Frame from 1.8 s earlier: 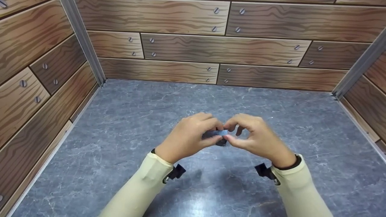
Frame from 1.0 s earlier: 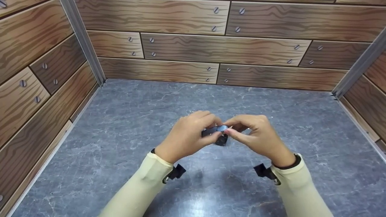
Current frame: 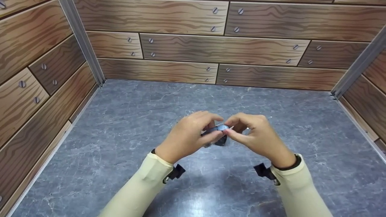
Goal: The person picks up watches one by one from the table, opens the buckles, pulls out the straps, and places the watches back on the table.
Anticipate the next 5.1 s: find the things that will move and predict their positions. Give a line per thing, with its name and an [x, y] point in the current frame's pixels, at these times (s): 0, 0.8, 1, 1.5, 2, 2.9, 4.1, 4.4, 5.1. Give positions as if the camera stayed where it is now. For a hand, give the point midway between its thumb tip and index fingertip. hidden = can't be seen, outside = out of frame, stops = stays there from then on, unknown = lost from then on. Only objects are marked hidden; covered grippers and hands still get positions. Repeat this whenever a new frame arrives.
right hand: [229, 132] [228, 135] [229, 134] [231, 134] [232, 131] [226, 119] [227, 124] stops

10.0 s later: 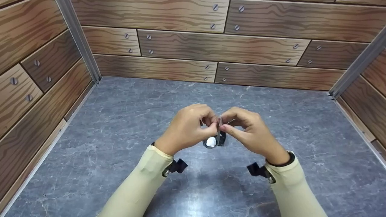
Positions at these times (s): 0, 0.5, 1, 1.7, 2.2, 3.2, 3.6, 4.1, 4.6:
light blue digital watch: [215, 136] [215, 137] [216, 132] [220, 124] stops
left hand: [219, 127] [221, 131] [218, 127] [222, 115] [229, 123] stops
right hand: [225, 128] [224, 129] [227, 124] [233, 117] [234, 116] [232, 118] [230, 118] [230, 118] [231, 123]

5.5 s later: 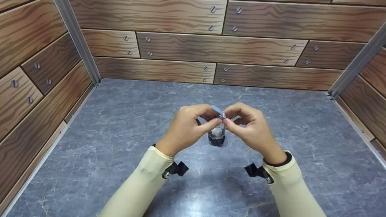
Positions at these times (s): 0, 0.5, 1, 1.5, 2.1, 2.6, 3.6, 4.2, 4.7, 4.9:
light blue digital watch: [218, 125] [219, 126] [218, 127] [218, 129] [218, 129] [218, 125] [207, 127] [199, 141] stops
left hand: [226, 122] [225, 120] [221, 117] [225, 120] [223, 117] [218, 111] [211, 111] [199, 127] [195, 130] [196, 132]
right hand: [228, 121] [227, 122] [226, 123] [225, 124] [226, 125] [236, 114] [228, 117] [213, 133] [210, 130] [209, 130]

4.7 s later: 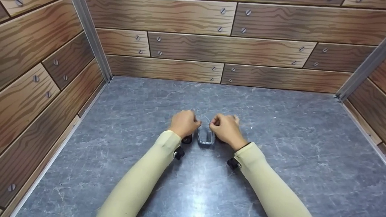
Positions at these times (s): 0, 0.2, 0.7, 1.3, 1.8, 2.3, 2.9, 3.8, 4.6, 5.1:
black round-faced watch: [223, 130] [223, 130] [223, 130] [223, 130] [223, 130] [223, 130] [223, 130] [225, 127] [235, 99] [234, 101]
left hand: [202, 127] [203, 129] [201, 129] [210, 105] [215, 108] [214, 117] [212, 130] [213, 132] [219, 111] [226, 108]
right hand: [217, 127] [215, 127] [215, 126] [243, 110] [246, 114] [243, 123] [236, 140] [235, 142] [241, 119] [237, 122]

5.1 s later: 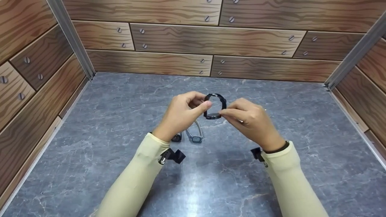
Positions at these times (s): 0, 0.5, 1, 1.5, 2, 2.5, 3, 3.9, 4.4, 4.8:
black round-faced watch: [215, 107] [214, 105] [217, 108] [215, 113] [212, 114] [214, 114] [214, 116] [213, 119] stops
left hand: [215, 104] [216, 103] [219, 108] [219, 113] [216, 114] [217, 114] [220, 117] stops
right hand: [227, 117] [231, 106] [229, 108] [224, 113] [221, 115] [222, 116] [221, 120] [222, 120] [225, 120] [222, 122]

